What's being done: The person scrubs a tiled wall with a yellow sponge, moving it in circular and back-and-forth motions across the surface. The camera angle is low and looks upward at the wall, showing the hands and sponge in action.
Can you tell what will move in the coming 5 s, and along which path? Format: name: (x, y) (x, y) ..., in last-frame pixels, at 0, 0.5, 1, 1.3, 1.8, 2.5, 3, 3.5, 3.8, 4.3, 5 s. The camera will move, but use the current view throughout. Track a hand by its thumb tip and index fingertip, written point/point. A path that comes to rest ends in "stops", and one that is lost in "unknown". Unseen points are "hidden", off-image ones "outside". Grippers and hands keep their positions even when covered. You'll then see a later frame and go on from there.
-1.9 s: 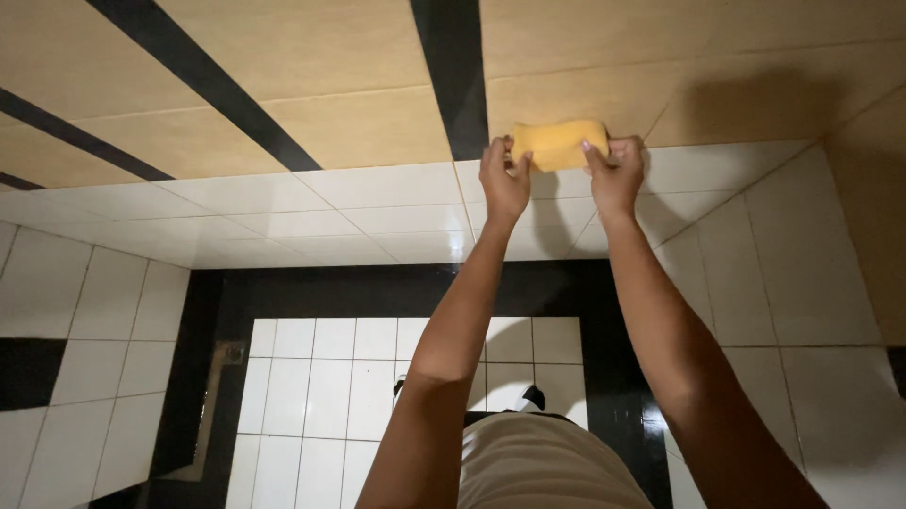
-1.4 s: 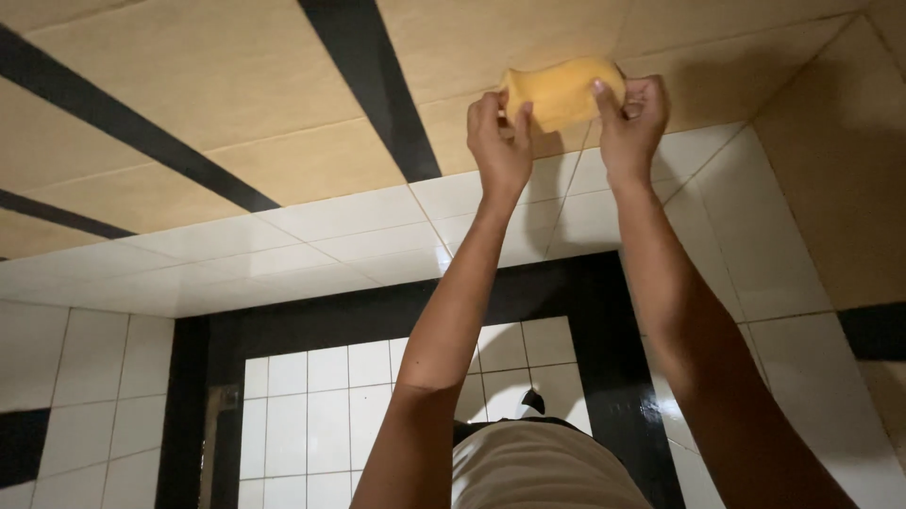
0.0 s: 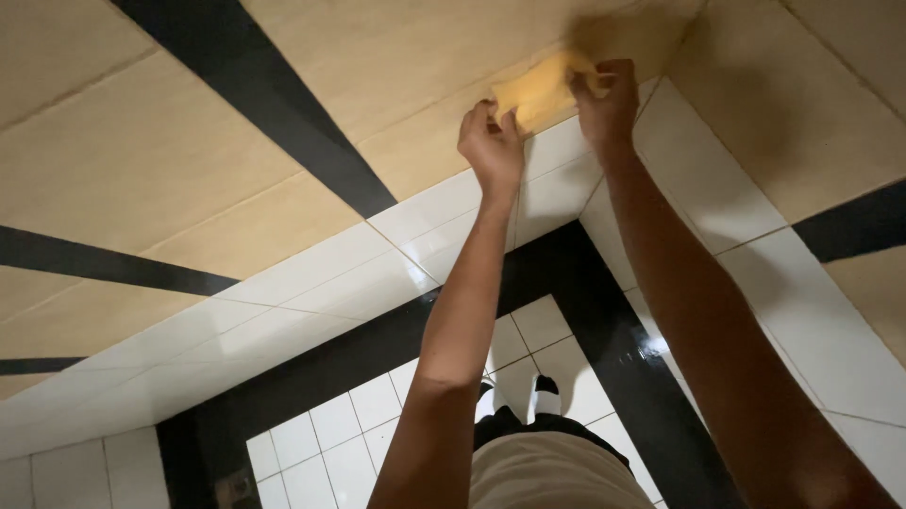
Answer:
yellow sponge: (544, 91) (545, 87) (539, 95) (588, 50) (599, 89) (661, 60) outside (639, 91) (659, 58) outside outside
left hand: (510, 113)/(498, 106) (511, 109)/(501, 102) (508, 115)/(494, 105) (555, 74)/(534, 76) (582, 102)/(565, 103) (639, 82)/(620, 72) (688, 13)/(667, 7) (628, 105)/(613, 93) (641, 73)/(615, 72) (682, 50)/outside outside
right hand: (575, 78)/(600, 68) (576, 74)/(592, 61) (568, 80)/(581, 78) (621, 36)/(632, 28) (623, 82)/(638, 79) (689, 53)/(669, 67) outside/(715, 10) (658, 86)/(644, 99) (697, 36)/(675, 56) outside/(693, 13) outside

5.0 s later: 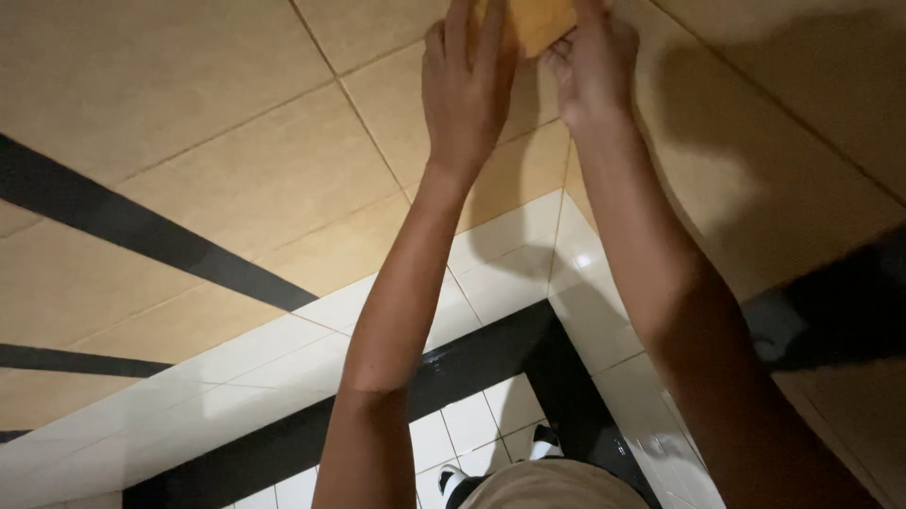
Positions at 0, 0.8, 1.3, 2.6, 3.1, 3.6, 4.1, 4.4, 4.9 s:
yellow sponge: (538, 14) (541, 27) (524, 129) (432, 87) (417, 120) (420, 145) (405, 86) (414, 89) (423, 114)
left hand: (508, 50)/outside (487, 74)/(493, 17) (501, 158)/(495, 124) (400, 128)/(375, 90) (397, 154)/(377, 122) (407, 166)/(388, 141) (395, 132)/(361, 92) (417, 140)/(399, 97) (418, 151)/(412, 118)
right hand: outside (579, 14)/(552, 25) (556, 112)/(549, 126) (456, 67)/(476, 86) (428, 151)/(427, 99) (431, 166)/(416, 135) (422, 117)/(408, 66) (422, 124)/(421, 75) (427, 136)/(435, 96)

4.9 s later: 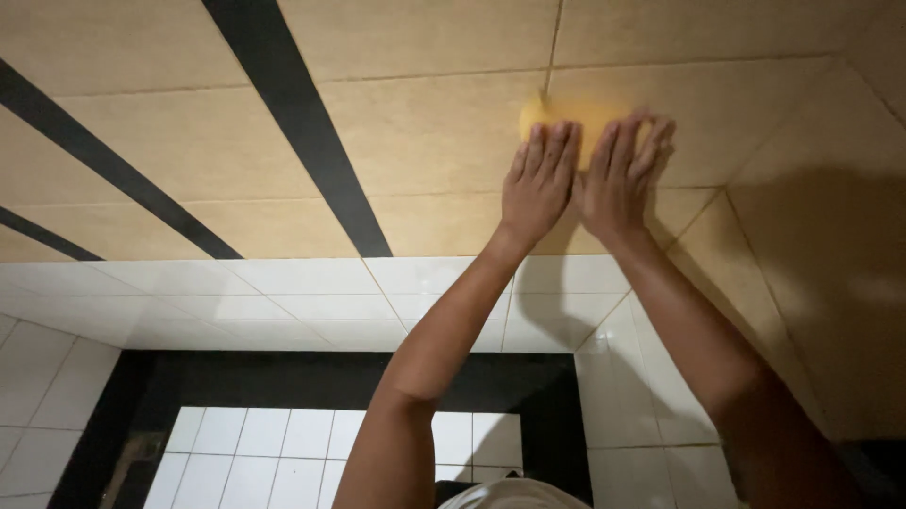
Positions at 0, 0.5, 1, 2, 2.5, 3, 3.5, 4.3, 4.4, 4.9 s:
yellow sponge: (589, 130) (584, 132) (594, 119) (622, 47) outside (703, 4) outside outside outside outside
left hand: (566, 161)/(581, 128) (562, 164)/(577, 127) (552, 143)/(583, 111) (596, 93)/(604, 37) outside (650, 52)/outside outside outside outside outside
right hand: (576, 151)/(611, 117) (574, 174)/(586, 132) (592, 131)/(599, 113) (609, 83)/(631, 31) outside (699, 44)/outside outside outside outside outside

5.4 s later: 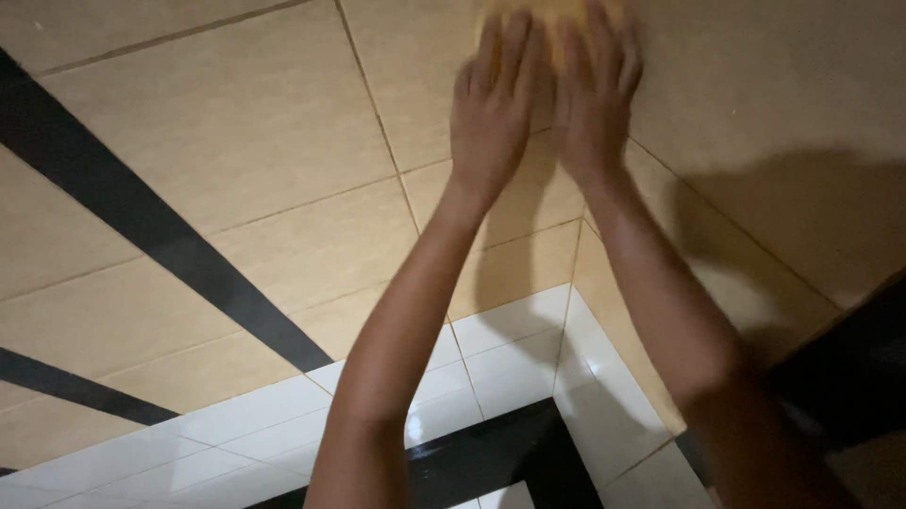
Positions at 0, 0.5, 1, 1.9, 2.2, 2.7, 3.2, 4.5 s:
yellow sponge: (549, 28) (563, 21) (542, 133) (484, 100) (449, 140) (408, 36) (395, 141) (342, 200)
left hand: (518, 77)/(534, 27) (540, 67)/(550, 19) (513, 166)/(528, 130) (453, 133)/(459, 92) (431, 174)/(426, 138) (402, 75)/(369, 33) (364, 187)/(359, 147) (319, 244)/(295, 210)
right hand: (555, 62)/(562, 23) (565, 54)/(570, 16) (546, 153)/(546, 129) (487, 125)/(486, 96) (461, 156)/(450, 128) (422, 66)/(404, 8) (402, 175)/(385, 131) (366, 225)/(331, 196)

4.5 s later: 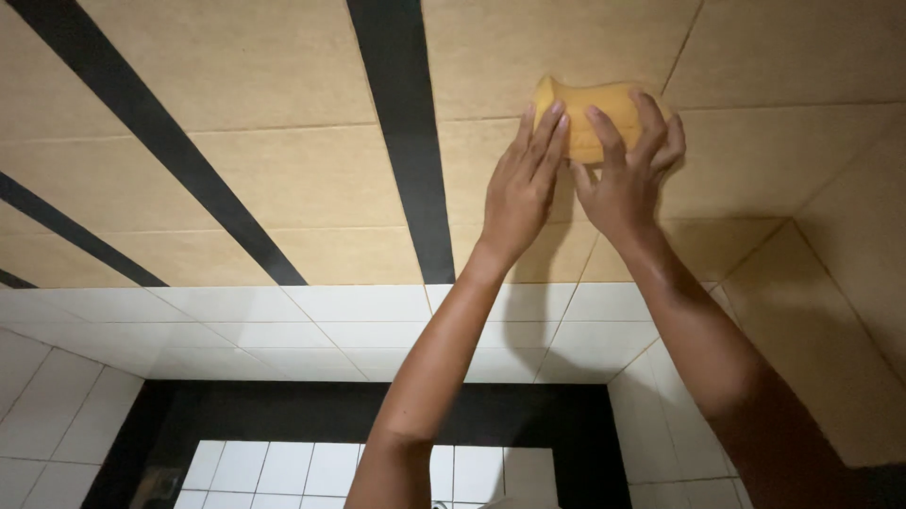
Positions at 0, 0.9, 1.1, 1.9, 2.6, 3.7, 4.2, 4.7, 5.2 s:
yellow sponge: (599, 120) (599, 46) (570, 109) (520, 209) (499, 246) (473, 228) (448, 199) (442, 228) (451, 226)
left hand: (554, 160)/(568, 116) (560, 89)/(553, 25) (537, 142)/(536, 95) (493, 236)/(497, 204) (475, 252)/(460, 256) (442, 232)/(431, 231) (412, 204)/(406, 210) (410, 234)/(407, 236) (415, 230)/(408, 230)
right hand: (586, 155)/(590, 113) (582, 77)/(586, 16) (553, 134)/(563, 98) (555, 220)/(573, 219) (516, 249)/(541, 247) (497, 230)/(519, 237) (468, 208)/(492, 212) (463, 237)/(480, 236) (473, 230)/(496, 232)

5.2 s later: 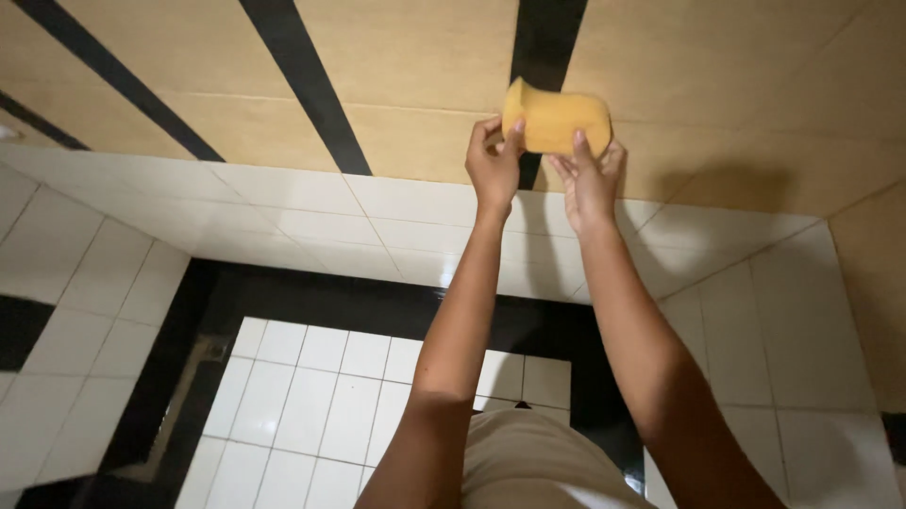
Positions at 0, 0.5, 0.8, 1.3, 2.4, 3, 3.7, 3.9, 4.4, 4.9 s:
yellow sponge: (556, 120) (552, 134) (540, 150) (561, 2) (640, 15) (687, 52) (694, 117) (781, 44) (635, 129) (539, 32)
left hand: (518, 120)/(506, 120) (516, 137)/(507, 137) (507, 149)/(494, 142) (503, 4)/outside (585, 28)/(569, 24) (642, 61)/(616, 61) (653, 122)/(639, 121) (723, 58)/(704, 58) (599, 129)/(587, 128) (488, 41)/(479, 43)
right hand: (582, 127)/(602, 134) (577, 140)/(600, 136) (564, 158)/(578, 163) (596, 12)/(619, 22) (678, 32)/(708, 50) (734, 51)/(758, 71) (727, 120)/(742, 133) (827, 48)/(839, 71) (657, 141)/(673, 151) (575, 36)/(599, 53)

